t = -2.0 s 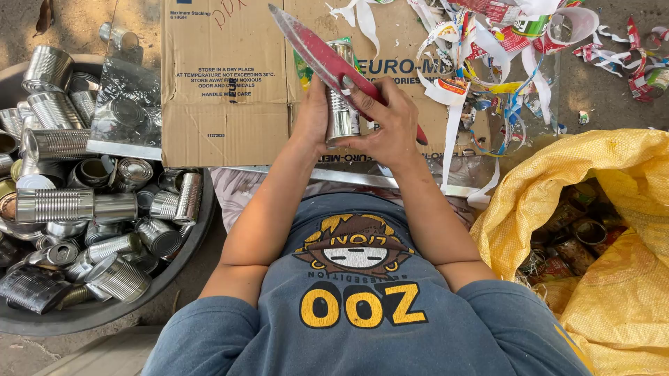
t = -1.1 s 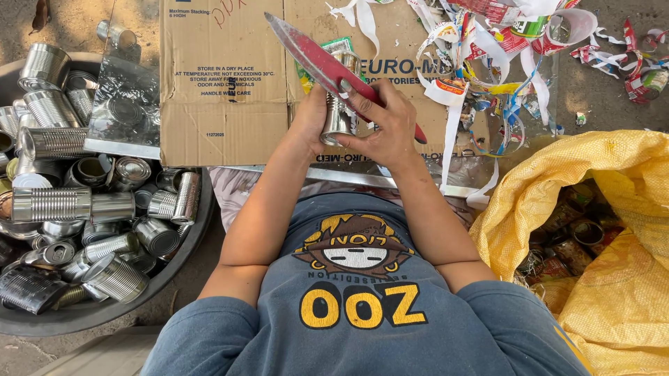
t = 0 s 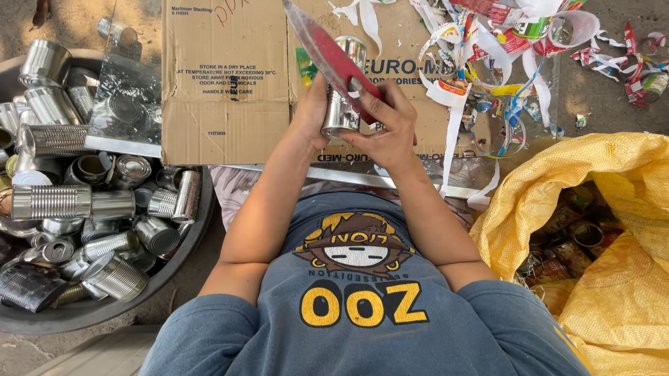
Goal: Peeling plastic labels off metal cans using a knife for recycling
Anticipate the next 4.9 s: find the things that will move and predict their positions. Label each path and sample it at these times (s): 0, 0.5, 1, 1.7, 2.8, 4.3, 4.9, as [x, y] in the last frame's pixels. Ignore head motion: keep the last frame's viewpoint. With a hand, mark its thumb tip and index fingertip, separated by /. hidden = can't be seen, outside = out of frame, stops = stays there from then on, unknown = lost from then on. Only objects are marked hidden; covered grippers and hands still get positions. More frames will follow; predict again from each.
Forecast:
red kitchen knife: [350, 79] [346, 91] [344, 99] [338, 103] [391, 89] [402, 118] [402, 118]
ribbed silver can: [344, 88] [341, 85] [337, 86] [333, 86] [325, 79] [342, 71] [355, 100]
green plastic label: [310, 67] [321, 65] [318, 65] [352, 77] [312, 74] stops
left hand: [327, 68]/[344, 82] [323, 68]/[344, 79] [322, 69]/[343, 73] [313, 64]/[335, 63] [309, 65]/[324, 50] [336, 76]/[331, 43] [342, 78]/[358, 67]
right hand: [337, 130]/[353, 91] [337, 131]/[350, 98] [337, 133]/[347, 106] [337, 131]/[342, 110] [402, 95]/[400, 71] [369, 101]/[368, 75] [370, 96]/[379, 62]

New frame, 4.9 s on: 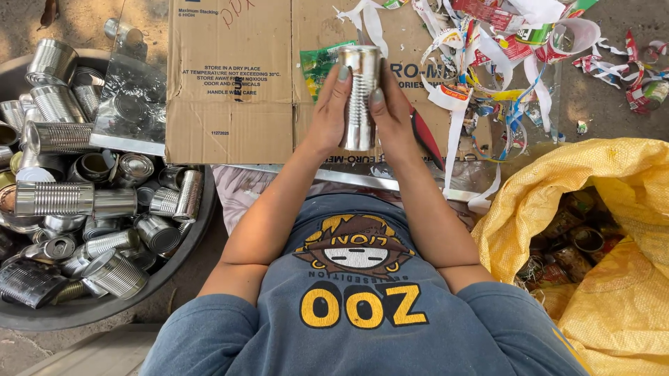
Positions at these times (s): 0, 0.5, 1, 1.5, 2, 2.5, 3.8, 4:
ribbed silver can: [358, 99] [366, 104] [368, 107] [371, 107] [372, 105] [372, 106] [315, 70] [311, 72]
left hand: [345, 78]/[360, 67] [352, 84]/[360, 64] [351, 88]/[349, 70] [354, 92]/[352, 67] [356, 94]/[352, 66] [357, 92]/[357, 63] [288, 65]/[308, 50] [285, 67]/[306, 52]
right hand: [372, 96]/[382, 63] [370, 96]/[375, 64] [390, 90]/[376, 76] [412, 89]/[390, 72] [397, 100]/[397, 69] [402, 95]/[396, 67] [335, 121]/[327, 94] [333, 117]/[334, 80]

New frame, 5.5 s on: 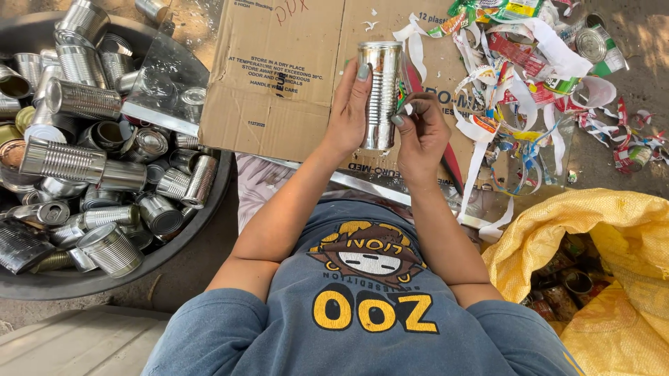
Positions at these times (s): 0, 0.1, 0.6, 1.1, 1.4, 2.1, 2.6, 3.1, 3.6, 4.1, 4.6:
ribbed silver can: [379, 96] [382, 98] [382, 96] [386, 99] [367, 93] [374, 93] [372, 89] [353, 100] [304, 124] [186, 123] [92, 130]
left hand: [365, 76]/[380, 65] [366, 79]/[382, 64] [367, 78]/[375, 57] [380, 86]/[377, 56] [353, 76]/[363, 59] [372, 93]/[356, 55] [374, 85]/[357, 51] [341, 78]/[347, 74] [279, 110]/[291, 110] [135, 132]/[150, 105] [62, 156]/[54, 160]
right hand: [395, 117]/[403, 110] [403, 115]/[408, 111] [394, 113]/[411, 96] [399, 121]/[404, 124] [408, 111]/[398, 118] [395, 121]/[401, 119] [406, 115]/[407, 112] [395, 112]/[390, 143] [331, 137]/[323, 115] [221, 136]/[202, 105] [271, 168]/[249, 156]

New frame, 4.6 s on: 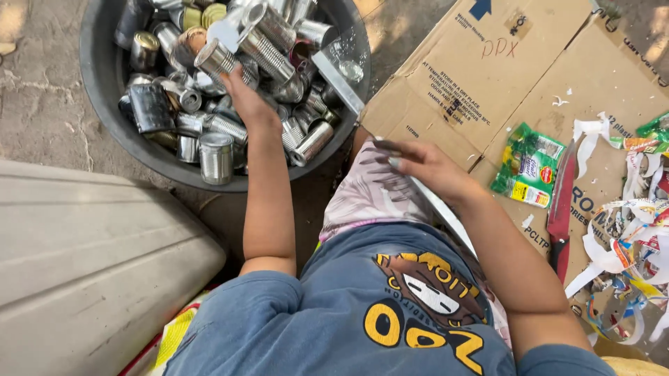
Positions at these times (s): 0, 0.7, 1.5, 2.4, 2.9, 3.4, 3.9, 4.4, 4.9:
green-labelled can: hidden hidden hidden hidden outside [538, 151] [519, 161] [516, 165] [512, 163]
left hand: [240, 69]/[224, 68] [550, 202]/[578, 176] [568, 306]/[588, 301] [557, 298]/[564, 289] [537, 231]/[552, 227] [516, 135]/[531, 128] [507, 157]/[517, 141] [506, 170]/[514, 152] [508, 146]/[519, 146]
right hand: [397, 167]/[381, 147] outside/[616, 285] outside [594, 335]/[610, 328] outside [521, 192]/[563, 194] [523, 193]/[538, 177] [503, 206]/[536, 171] [524, 196]/[531, 180]

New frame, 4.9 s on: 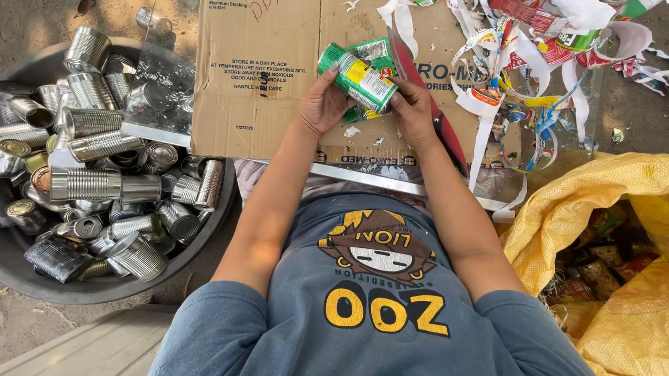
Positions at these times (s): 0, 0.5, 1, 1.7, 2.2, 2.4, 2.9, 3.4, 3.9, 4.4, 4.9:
green-labelled can: [358, 78] [359, 80] [359, 81] [345, 80] [345, 90] [347, 91] [347, 89] [346, 84] [334, 101] [340, 99] [346, 89]
flattened cardboard box: [346, 37] [346, 37] [346, 37] [346, 37] [346, 37] [345, 51] [353, 64] [359, 75] [345, 80] [362, 47] [353, 64]
metal-edged glass panel: [353, 42] [353, 42] [353, 42] [353, 42] [353, 42] [353, 42] [362, 55] [370, 70] [357, 80] [373, 49] [364, 66]
left hand: [336, 70]/[351, 61] [336, 67]/[355, 63] [336, 61]/[358, 63] [317, 63]/[350, 61] [319, 76]/[344, 71] [323, 76]/[343, 71] [320, 74]/[344, 70] [319, 66]/[346, 65] [307, 78]/[340, 83] [314, 75]/[346, 78] [322, 70]/[350, 70]
right hand: [390, 98]/[389, 79] [388, 104]/[386, 87] [386, 102]/[386, 90] outside outside outside outside outside [494, 4]/[509, 8] [547, 149]/[556, 153] [537, 167]/[538, 171]

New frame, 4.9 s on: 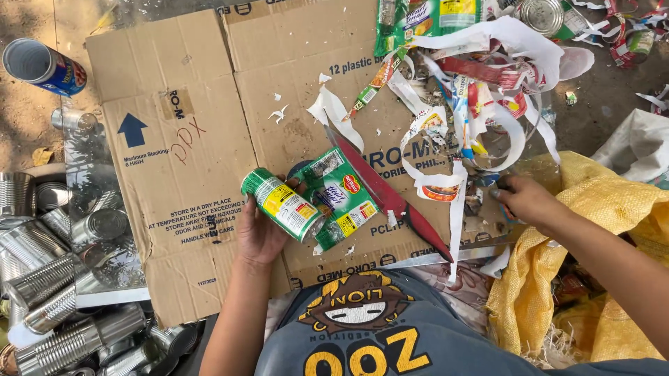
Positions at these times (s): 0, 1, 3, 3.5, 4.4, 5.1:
green-labelled can: [282, 205] [257, 166] [341, 205] [269, 211] [270, 136] [250, 106]
tangle of torn label strips: [476, 104] [472, 128] [475, 111] stops
left hand: [250, 199]/[281, 178] [220, 170]/[249, 139] [297, 208]/[313, 184] [243, 201]/[257, 189] [250, 128]/[237, 121] [238, 97]/[237, 80]
right hand: [495, 193]/[497, 192] [425, 143]/[419, 115] [348, 28]/[329, 33] [322, 158]/[336, 149] [295, 70]/[291, 65] [269, 103]/[269, 100]

